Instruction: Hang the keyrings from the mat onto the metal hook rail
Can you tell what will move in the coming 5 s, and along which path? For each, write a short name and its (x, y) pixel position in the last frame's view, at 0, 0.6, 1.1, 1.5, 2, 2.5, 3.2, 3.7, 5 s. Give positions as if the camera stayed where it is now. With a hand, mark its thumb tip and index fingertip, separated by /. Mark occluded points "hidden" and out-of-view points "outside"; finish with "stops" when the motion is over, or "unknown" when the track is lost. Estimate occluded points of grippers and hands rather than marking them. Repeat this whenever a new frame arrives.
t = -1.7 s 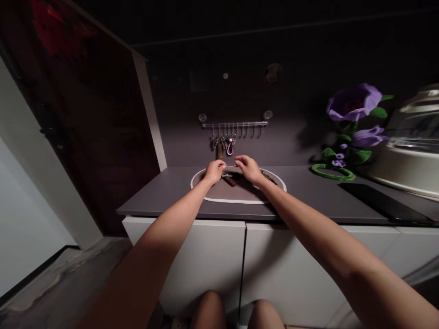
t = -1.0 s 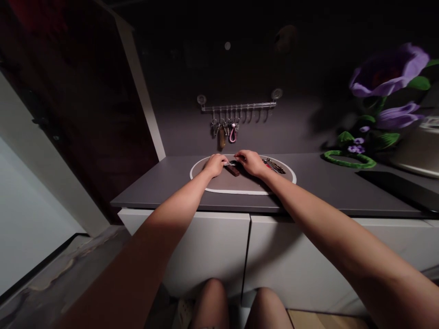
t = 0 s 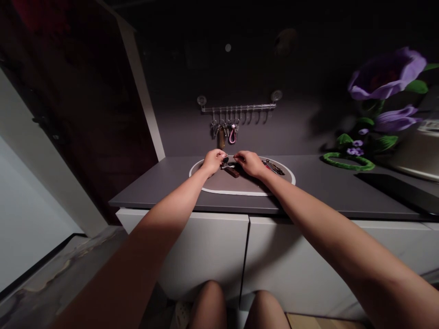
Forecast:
small keyring with black-headed key: (224, 162) (229, 159) (232, 160) (237, 153) (243, 128) (242, 128) stops
left hand: (224, 155)/(226, 156) (229, 152)/(229, 153) (233, 152)/(232, 154) (232, 153)/(232, 155) (233, 156)/(234, 160) (231, 156)/(232, 160) (230, 156)/(231, 160) (229, 155)/(231, 160) (230, 170)/(234, 169)
right hand: (236, 159)/(233, 159) (233, 155)/(231, 155) (235, 154)/(234, 157) (240, 147)/(239, 150) (246, 123)/(246, 127) unknown

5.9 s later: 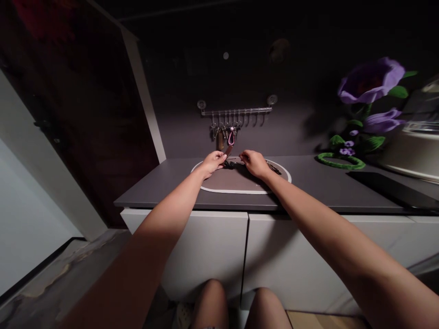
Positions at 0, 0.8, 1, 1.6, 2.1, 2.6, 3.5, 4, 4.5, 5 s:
keyring with dark brown leather fob: (227, 154) (222, 148) (222, 148) (222, 149) (237, 150) (240, 160) (237, 158) (243, 150) (242, 136) (245, 141)
left hand: (227, 156)/(225, 156) (216, 145)/(217, 147) (216, 145)/(218, 146) (221, 147)/(221, 150) (228, 155)/(226, 154) (234, 152)/(235, 151) (234, 148)/(234, 152) (233, 152)/(234, 158) stops
right hand: (242, 157)/(239, 159) (236, 157)/(234, 157) (235, 158)/(234, 159) (238, 151)/(239, 153) (248, 143)/(248, 146) (246, 144)/(246, 148) (238, 147)/(238, 151) (246, 127)/(246, 134) (249, 116)/(246, 124) (250, 121)/(248, 128)

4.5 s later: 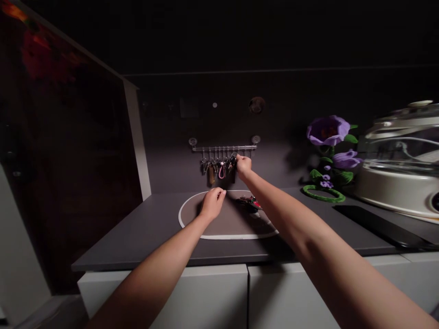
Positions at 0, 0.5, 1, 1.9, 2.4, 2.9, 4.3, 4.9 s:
keyring with dark brown leather fob: (231, 170) (234, 175) (234, 175) (239, 178) stops
left hand: (225, 191)/(225, 197) (224, 191)/(225, 197) (223, 193)/(224, 198) (226, 198)/(227, 201) (234, 193)/(237, 193) (250, 198)/(252, 200) (245, 198)/(246, 203) (236, 187)/(238, 189)
right hand: (236, 152)/(234, 159) (237, 157)/(236, 162) (236, 162)/(236, 164) (243, 169)/(245, 167) (251, 177)/(251, 177) (257, 188)/(259, 192) (255, 195)/(255, 198) (250, 197)/(250, 199)

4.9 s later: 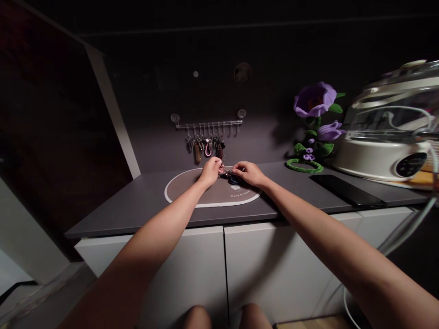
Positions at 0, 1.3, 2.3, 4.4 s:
bunch of metal keys: (226, 172) (226, 170) (236, 163) hidden
left hand: (220, 161)/(222, 164) (216, 153)/(217, 154) (230, 168)/(227, 167) (219, 163)/(223, 166)
right hand: (233, 170)/(233, 172) (230, 169)/(230, 169) (240, 155)/(240, 158) unknown

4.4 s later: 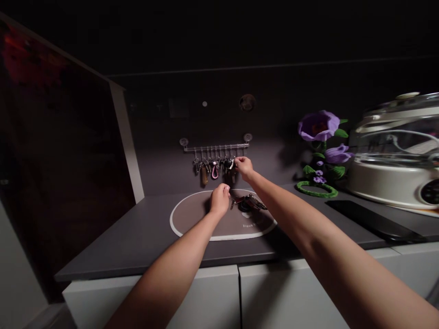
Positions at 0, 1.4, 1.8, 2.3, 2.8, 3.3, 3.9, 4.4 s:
keyring with black car fob and red tag: (246, 206) (246, 206) (246, 206) (246, 205) (246, 205) (246, 201) (246, 197) (230, 200)
left hand: (227, 187)/(231, 191) (239, 199)/(242, 200) (240, 200)/(242, 201) (240, 198)/(242, 201) (237, 195)/(240, 196) (235, 194)/(241, 190) (234, 186)/(235, 189) (226, 179)/(227, 183)

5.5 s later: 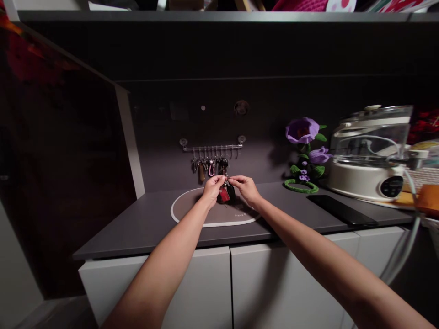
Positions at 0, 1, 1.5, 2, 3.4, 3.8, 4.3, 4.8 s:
keyring with black car fob and red tag: (227, 191) (233, 166) (232, 165) hidden (232, 168) stops
left hand: (226, 176)/(226, 178) (221, 181)/(223, 187) (218, 180)/(221, 185) (217, 181)/(221, 185) (225, 193)/(227, 192) (226, 193)/(228, 193) (226, 194)/(228, 196) (225, 185)/(226, 186)
right hand: (230, 180)/(229, 180) (236, 152)/(238, 159) (236, 153)/(235, 157) unknown

